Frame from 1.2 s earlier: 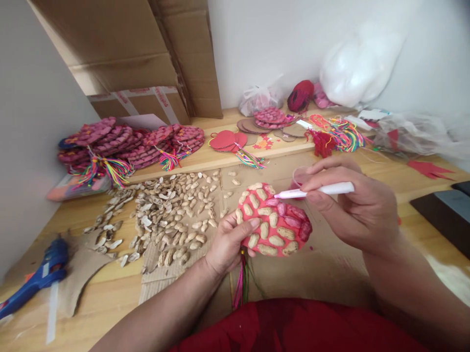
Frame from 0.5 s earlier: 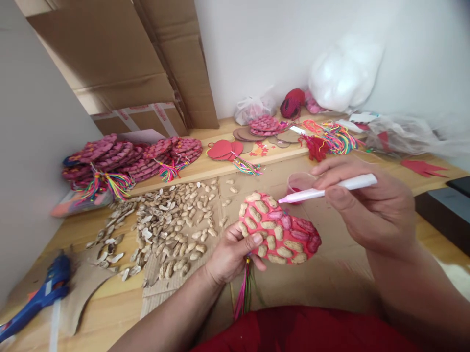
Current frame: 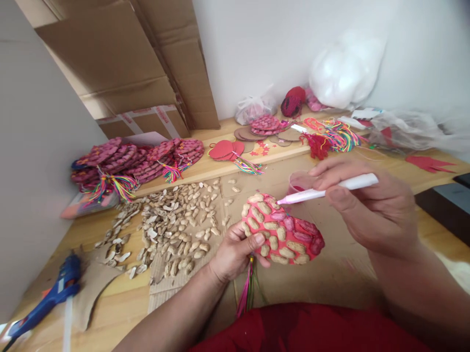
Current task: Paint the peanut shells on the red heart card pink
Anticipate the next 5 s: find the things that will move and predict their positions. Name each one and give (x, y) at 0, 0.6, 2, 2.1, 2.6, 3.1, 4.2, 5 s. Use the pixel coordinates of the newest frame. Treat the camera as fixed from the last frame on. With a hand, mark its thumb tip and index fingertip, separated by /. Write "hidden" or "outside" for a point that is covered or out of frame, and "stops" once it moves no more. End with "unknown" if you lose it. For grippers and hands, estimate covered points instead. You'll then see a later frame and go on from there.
white paint pen with pink tip: (328, 191) (330, 189) (330, 190) (332, 188) (330, 190) (330, 194) (315, 177) (306, 180)
right hand: (325, 191)/(320, 188) (327, 190)/(323, 188) (328, 191)/(324, 190) (329, 190)/(325, 189) (327, 192)/(325, 189) (327, 195)/(322, 195) (310, 172)/(316, 178) (300, 178)/(308, 180)

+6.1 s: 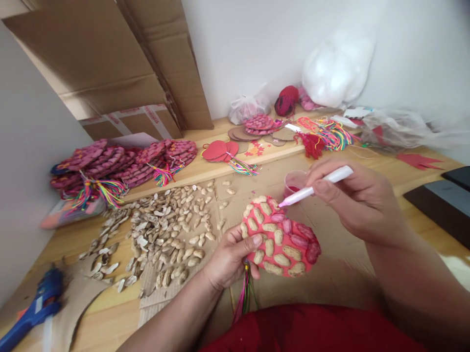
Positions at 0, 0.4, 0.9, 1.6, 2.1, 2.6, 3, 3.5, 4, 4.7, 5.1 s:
white paint pen with pink tip: (315, 188) (315, 186) (319, 188) (316, 192) (313, 194) (313, 193) (316, 190) (318, 193) (317, 192) (324, 190) (326, 190)
right hand: (314, 185)/(310, 185) (315, 183)/(310, 183) (318, 184)/(313, 187) (312, 191)/(309, 193) (309, 195)/(306, 196) (308, 194)/(306, 194) (313, 191)/(310, 190) (313, 194)/(308, 195) (314, 194)/(311, 193) (322, 189)/(317, 191) (326, 188)/(323, 192)

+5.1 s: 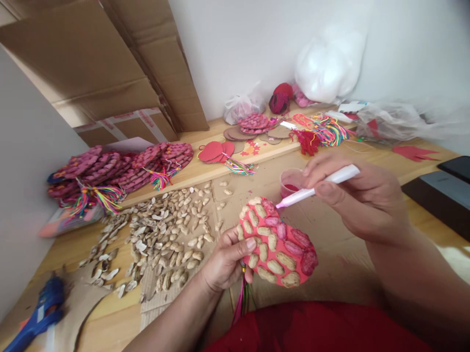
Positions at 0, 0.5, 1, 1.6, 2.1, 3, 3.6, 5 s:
red heart card with peanut shells and tassel: (275, 242) (275, 242) (280, 247) (279, 247) (280, 247) (272, 234) (272, 234) (268, 230)
white paint pen with pink tip: (318, 188) (317, 191) (323, 188) (322, 189) (323, 187) (308, 189) (304, 191) (300, 178)
left hand: (254, 242)/(260, 242) (255, 241)/(260, 240) (261, 247)/(265, 247) (259, 247)/(263, 247) (261, 247)/(265, 245) (262, 238)/(257, 243) (265, 237)/(260, 243) (267, 234)/(264, 236)
right hand: (318, 186)/(314, 190) (314, 190)/(311, 193) (320, 186)/(316, 190) (319, 187)/(315, 191) (321, 185)/(317, 189) (303, 192)/(299, 191) (297, 194)/(296, 192) (293, 174)/(304, 180)

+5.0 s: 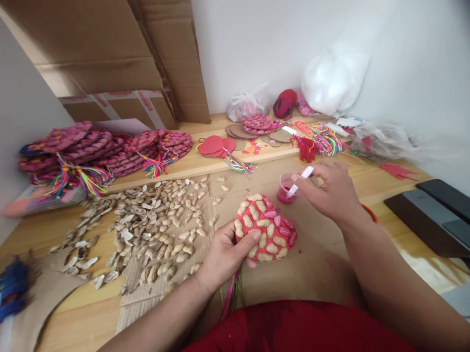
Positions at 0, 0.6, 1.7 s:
white paint pen with pink tip: (300, 182) (298, 183) (296, 201)
right hand: (294, 177)/(303, 184) (292, 179)/(302, 181) (287, 204)/(286, 201)

